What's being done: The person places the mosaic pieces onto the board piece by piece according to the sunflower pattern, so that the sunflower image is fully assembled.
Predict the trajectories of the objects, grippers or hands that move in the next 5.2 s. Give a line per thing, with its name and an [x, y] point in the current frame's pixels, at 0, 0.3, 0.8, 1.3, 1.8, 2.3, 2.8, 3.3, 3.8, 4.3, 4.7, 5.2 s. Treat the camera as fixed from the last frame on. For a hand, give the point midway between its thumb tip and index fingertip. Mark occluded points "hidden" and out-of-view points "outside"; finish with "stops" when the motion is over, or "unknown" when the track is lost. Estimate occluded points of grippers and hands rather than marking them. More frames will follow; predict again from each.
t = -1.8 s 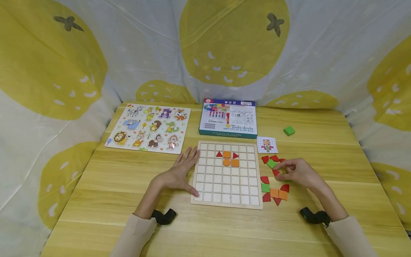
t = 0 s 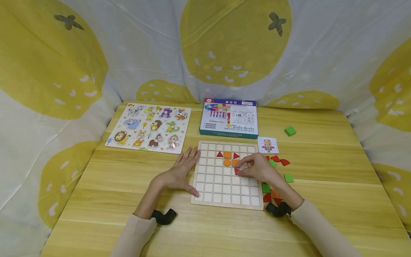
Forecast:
orange square tile: [274, 194] [274, 194] [274, 194] [274, 194] [274, 194] [274, 194] [275, 193] [274, 184] [274, 178] [273, 172] [248, 171] [247, 172]
right hand: [232, 172] [231, 172] [230, 172] [230, 172] [230, 171] [249, 168] [272, 190] [271, 182] [273, 180] [272, 175] [247, 171] [245, 172]

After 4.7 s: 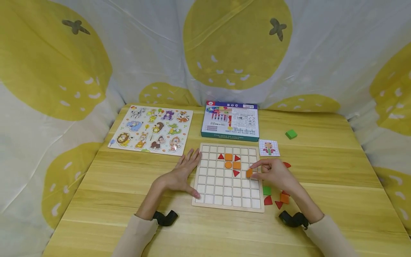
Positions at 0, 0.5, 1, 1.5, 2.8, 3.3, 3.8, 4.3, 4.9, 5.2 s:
orange square tile: [249, 173] [248, 174] [246, 175] [231, 172] stops
right hand: [248, 173] [246, 174] [244, 177] [228, 174] [225, 174] [233, 172] stops

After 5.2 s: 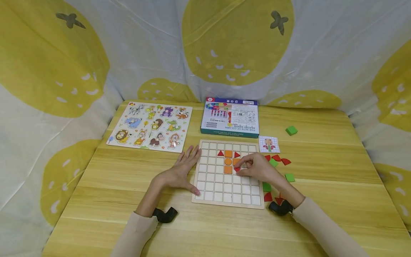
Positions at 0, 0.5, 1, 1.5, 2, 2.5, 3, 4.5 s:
red triangle tile: [279, 200] [279, 200] [279, 200] [279, 200] [279, 200] [279, 200] [279, 200] [277, 185]
right hand: [232, 172] [231, 172] [231, 170] [254, 166] [272, 169] [280, 163] [281, 163] [274, 185]

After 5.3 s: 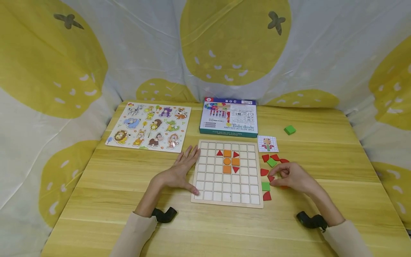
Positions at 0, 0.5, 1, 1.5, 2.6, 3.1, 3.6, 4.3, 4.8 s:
red triangle tile: [271, 178] [271, 176] [252, 167] [219, 169] stops
orange square tile: [284, 188] [284, 188] [284, 188] [284, 188] [284, 188] [284, 188] [284, 188] [279, 178] [278, 178]
right hand: [267, 181] [268, 178] [249, 169] [215, 171] [214, 170] [223, 164] [264, 169] [276, 179] [274, 178]

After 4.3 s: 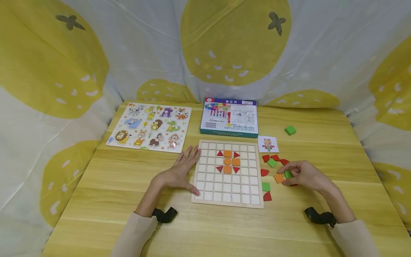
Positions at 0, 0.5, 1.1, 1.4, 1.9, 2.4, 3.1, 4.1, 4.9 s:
orange square tile: [279, 178] [278, 177] [228, 160] [222, 161] stops
right hand: [277, 180] [275, 178] [226, 162] [218, 163] [217, 162] [217, 160] [280, 161] [283, 170] [286, 170]

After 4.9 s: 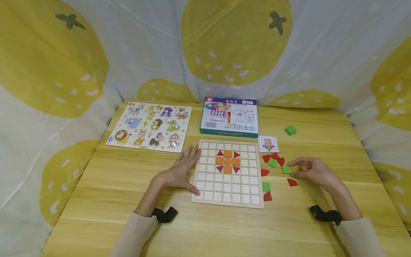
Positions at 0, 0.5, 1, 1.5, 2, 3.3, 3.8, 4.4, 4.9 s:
green square tile: [286, 169] [284, 167] [235, 175] [231, 178] [227, 178] stops
red quarter-circle tile: [281, 161] [281, 161] [281, 161] [281, 161] [281, 161] [282, 160] [279, 160] [280, 161] [262, 165]
right hand: [286, 170] [280, 170] [234, 177] [228, 180] [224, 180] [278, 160] [276, 163] [276, 164] [259, 168]

